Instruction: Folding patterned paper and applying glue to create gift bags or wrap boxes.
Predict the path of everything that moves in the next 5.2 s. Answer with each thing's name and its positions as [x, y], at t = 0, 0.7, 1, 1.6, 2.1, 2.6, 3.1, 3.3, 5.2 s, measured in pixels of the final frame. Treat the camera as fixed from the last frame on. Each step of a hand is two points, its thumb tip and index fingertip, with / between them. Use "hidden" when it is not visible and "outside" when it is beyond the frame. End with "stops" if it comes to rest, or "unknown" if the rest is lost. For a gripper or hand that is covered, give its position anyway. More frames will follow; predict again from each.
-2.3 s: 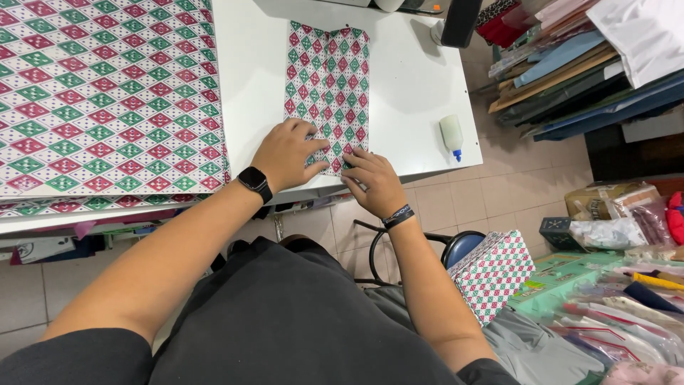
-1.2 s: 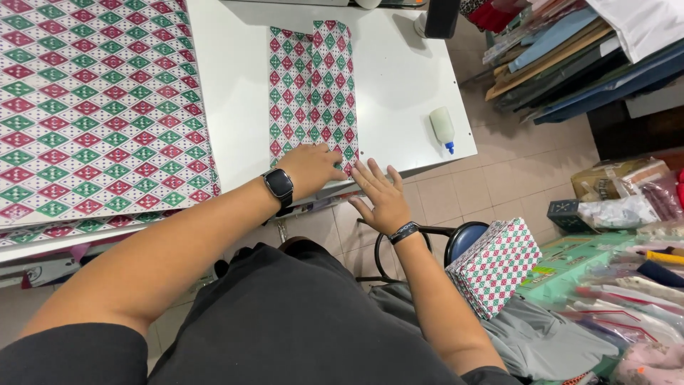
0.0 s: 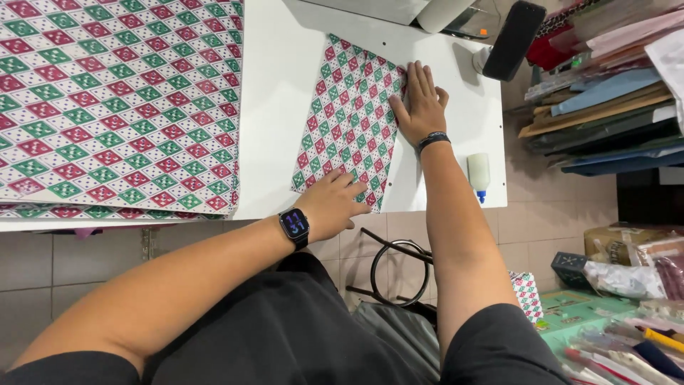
folded diamond-patterned paper bag: [349, 122] [348, 125] [347, 127] [341, 139] [355, 147] [373, 142] [378, 149] [389, 160] [500, 313]
left hand: [351, 223]/[366, 208] [324, 168]/[324, 134] [322, 169]/[316, 133] [327, 191]/[300, 142] [337, 257]/[345, 253] [239, 218]/[243, 171] [236, 216]/[242, 180] [238, 212]/[243, 184] unknown
right hand: [393, 96]/[408, 63] [332, 159]/[333, 126] [373, 132]/[394, 106] [403, 180]/[432, 169] [382, 221]/[381, 227] [407, 211]/[397, 217] [397, 223]/[400, 221] [416, 229]/[421, 225] [479, 357]/[475, 363]

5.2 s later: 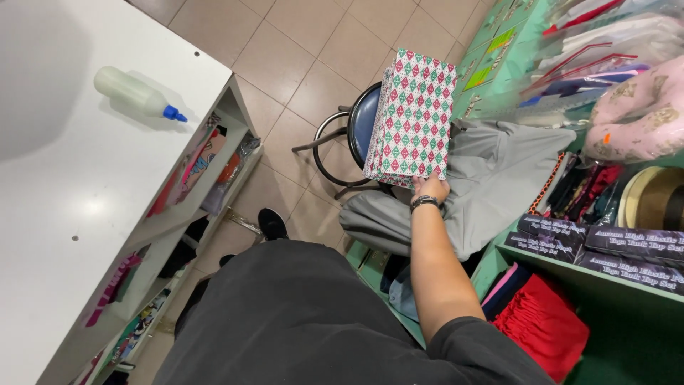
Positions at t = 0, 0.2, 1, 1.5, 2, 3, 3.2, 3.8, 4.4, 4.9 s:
right hand: [435, 171]/[441, 176] [430, 176]/[436, 178] [308, 208]/[311, 201] [270, 218]/[273, 213] [171, 317]/[174, 308] outside outside outside outside outside

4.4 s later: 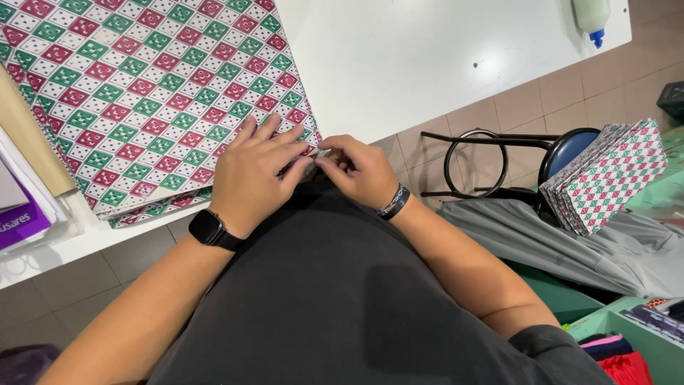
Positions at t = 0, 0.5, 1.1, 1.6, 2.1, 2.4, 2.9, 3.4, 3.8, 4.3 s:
large diamond-patterned paper sheet: [156, 81] [156, 81] [156, 81] [156, 81] [156, 81] [156, 81] [156, 81] [155, 77] [170, 78] [357, 92]
left hand: [309, 157]/[308, 142] [309, 157]/[308, 141] [311, 160]/[308, 141] [311, 161]/[308, 141] [310, 156]/[308, 141] [311, 156]/[308, 142] [316, 155]/[313, 140] [310, 150]/[300, 145] [372, 282]/[337, 274] unknown
right hand: [322, 159]/[321, 145] [322, 158]/[322, 145] [321, 161]/[319, 144] [325, 161]/[324, 151] [324, 163]/[322, 153] [322, 163]/[320, 147] [321, 163]/[318, 143] [329, 150]/[326, 130] [333, 146]/[347, 94] [511, 102]/[508, 81]

